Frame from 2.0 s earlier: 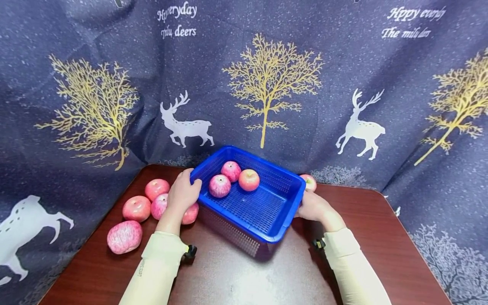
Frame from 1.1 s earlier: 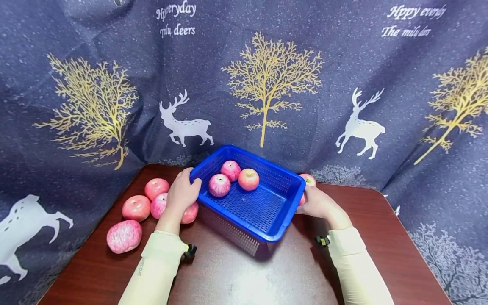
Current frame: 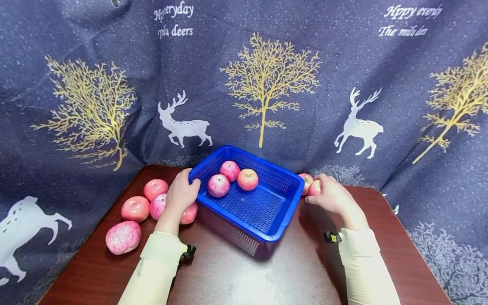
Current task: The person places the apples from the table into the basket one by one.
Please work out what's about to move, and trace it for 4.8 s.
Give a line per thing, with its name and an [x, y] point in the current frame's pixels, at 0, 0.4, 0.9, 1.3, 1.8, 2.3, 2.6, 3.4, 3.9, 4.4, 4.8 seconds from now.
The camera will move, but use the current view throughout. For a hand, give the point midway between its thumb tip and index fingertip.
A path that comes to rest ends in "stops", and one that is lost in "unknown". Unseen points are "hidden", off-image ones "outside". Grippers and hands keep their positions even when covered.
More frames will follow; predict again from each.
red-yellow apple: [315, 188] [317, 184] [316, 179] [316, 177] [311, 178] [302, 179] [293, 180] [269, 178] [256, 178] [245, 182] [236, 184]
right hand: [310, 192] [311, 185] [311, 180] [310, 177] [305, 176] [296, 178] [287, 179] [262, 179] [250, 182] [240, 188] [232, 190]

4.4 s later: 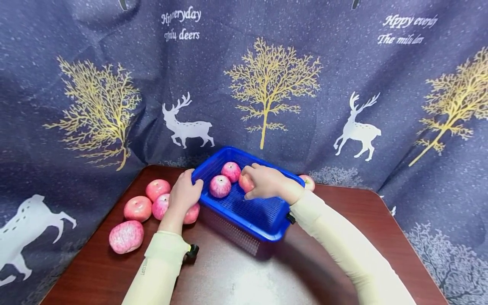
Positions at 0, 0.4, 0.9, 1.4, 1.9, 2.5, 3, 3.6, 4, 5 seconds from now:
red-yellow apple: [248, 182] [239, 184] [233, 189] [232, 191] [232, 194] [232, 196] [231, 196] [232, 195] [237, 194] [237, 194]
right hand: [243, 188] [234, 191] [229, 195] [230, 196] [230, 200] [229, 201] [229, 200] [229, 199] [232, 184] [257, 167]

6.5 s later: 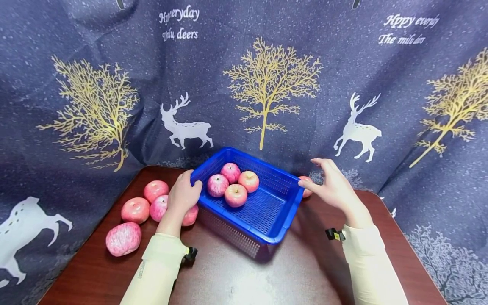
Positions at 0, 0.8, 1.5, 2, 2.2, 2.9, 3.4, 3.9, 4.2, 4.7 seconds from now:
right hand: [306, 170] [316, 174] [311, 182] [308, 187] [305, 188] [300, 190] [298, 187] [297, 181] stops

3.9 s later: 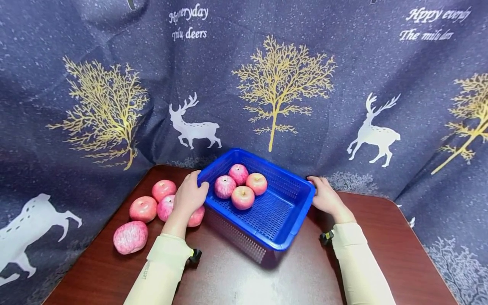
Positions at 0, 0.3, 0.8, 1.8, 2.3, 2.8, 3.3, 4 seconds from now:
red-yellow apple: hidden hidden hidden [317, 184] [324, 181] [329, 178] [333, 173] [322, 169]
right hand: [307, 185] [306, 183] [308, 184] [316, 182] [320, 179] [326, 175] [331, 171] [318, 164]

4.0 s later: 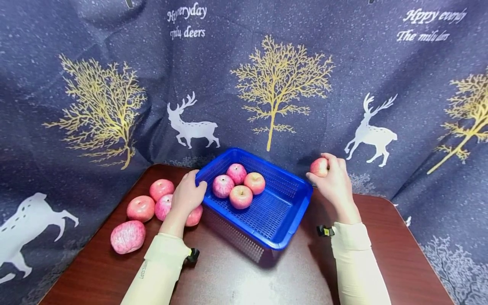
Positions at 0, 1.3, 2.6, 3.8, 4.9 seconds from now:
red-yellow apple: [319, 169] [286, 178] [272, 189] [270, 198] [274, 196]
right hand: [316, 164] [280, 179] [268, 196] [266, 203] [275, 187]

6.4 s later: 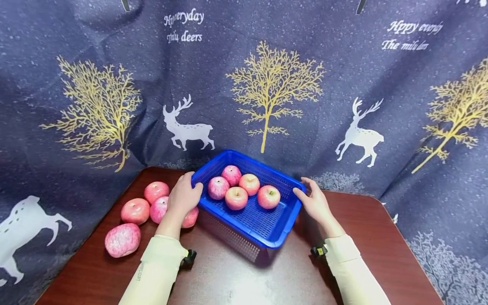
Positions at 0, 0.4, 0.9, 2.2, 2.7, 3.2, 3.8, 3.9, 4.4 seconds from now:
left hand: [196, 177] [195, 177] [195, 177] [153, 187] [144, 212] [139, 216] [137, 220] [137, 221] [135, 231]

